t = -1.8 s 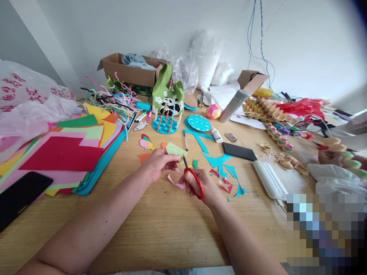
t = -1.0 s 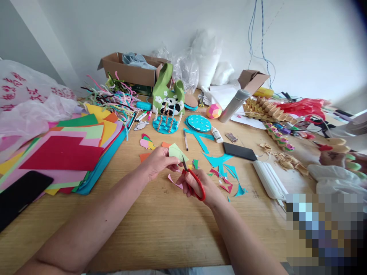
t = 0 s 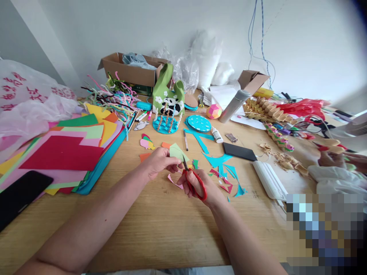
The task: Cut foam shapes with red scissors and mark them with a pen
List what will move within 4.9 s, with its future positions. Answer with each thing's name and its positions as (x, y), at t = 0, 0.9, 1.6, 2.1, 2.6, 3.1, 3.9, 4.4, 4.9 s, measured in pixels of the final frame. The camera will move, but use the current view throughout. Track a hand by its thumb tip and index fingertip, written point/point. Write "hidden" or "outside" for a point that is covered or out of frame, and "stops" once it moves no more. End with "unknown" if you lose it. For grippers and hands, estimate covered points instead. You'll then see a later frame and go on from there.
right hand: (185, 171)/(180, 186) (180, 177)/(181, 188) stops

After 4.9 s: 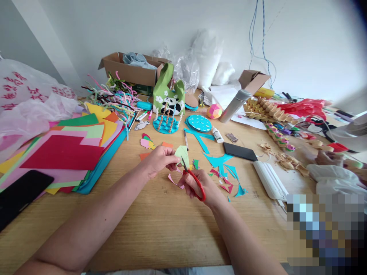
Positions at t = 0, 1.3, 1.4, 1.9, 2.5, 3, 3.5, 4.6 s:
light green foam piece: (182, 154) (182, 155) (182, 155) (181, 159) (180, 160) stops
left hand: (182, 160)/(181, 163) (181, 157)/(179, 153) (181, 158)/(180, 151) (182, 163)/(179, 156) (183, 163)/(180, 164) stops
right hand: (179, 176)/(182, 189) (179, 179)/(180, 189) (181, 178)/(180, 189) (185, 173)/(181, 188) (187, 176)/(181, 190) (181, 180)/(181, 190) stops

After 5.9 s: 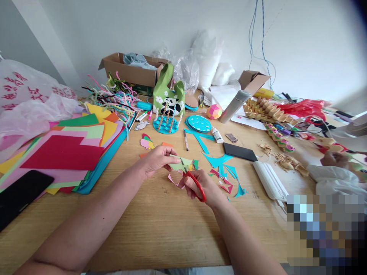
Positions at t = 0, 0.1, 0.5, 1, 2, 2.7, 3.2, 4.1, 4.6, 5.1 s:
right hand: (179, 182)/(182, 190) (180, 182)/(182, 191) (188, 174)/(182, 188) (194, 172)/(179, 190) (189, 173)/(181, 188) stops

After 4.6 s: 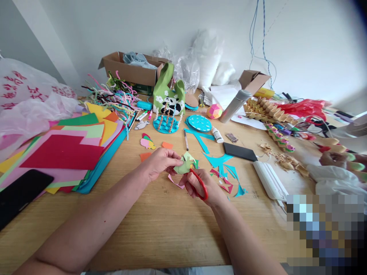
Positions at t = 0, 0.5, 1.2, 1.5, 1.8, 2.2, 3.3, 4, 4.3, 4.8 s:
light green foam piece: (184, 164) (184, 164) (183, 164) (182, 160) (179, 158) stops
right hand: (187, 173)/(181, 187) (187, 174)/(181, 187) (187, 173)/(182, 186) (185, 174)/(181, 187) (188, 171)/(182, 186) (184, 174)/(182, 186) (180, 180)/(186, 190) (182, 175)/(182, 188) stops

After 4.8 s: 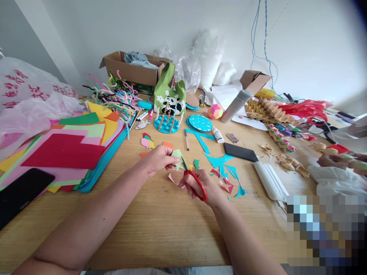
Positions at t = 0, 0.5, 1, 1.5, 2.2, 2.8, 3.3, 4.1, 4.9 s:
light green foam piece: (178, 158) (178, 159) (178, 160) (181, 161) (186, 162) (187, 157) (189, 163) stops
left hand: (181, 161)/(179, 164) (183, 162)/(179, 165) (185, 158)/(180, 158) (186, 160)/(183, 154) (187, 160)/(180, 156) (185, 157)/(181, 154) (191, 160)/(186, 161) stops
right hand: (181, 177)/(185, 189) (182, 175)/(183, 188) (181, 177)/(182, 189) (190, 170)/(182, 186) (196, 170)/(179, 184) (202, 167)/(180, 185) (197, 171)/(180, 183) stops

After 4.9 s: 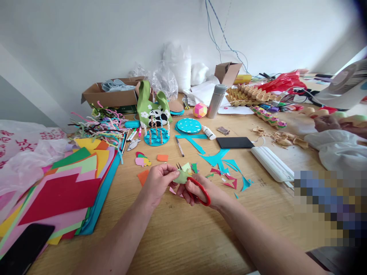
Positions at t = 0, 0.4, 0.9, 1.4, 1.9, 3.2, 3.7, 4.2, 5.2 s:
light green foam piece: (182, 174) (182, 174) (183, 174) (182, 175) (176, 173) (175, 171) stops
right hand: (187, 183)/(181, 197) (187, 183)/(181, 197) (188, 182)/(182, 197) (188, 183)/(182, 196) (185, 184)/(181, 197) (183, 184)/(183, 197) (182, 185)/(181, 197) (182, 189)/(181, 198) (180, 187)/(181, 197)

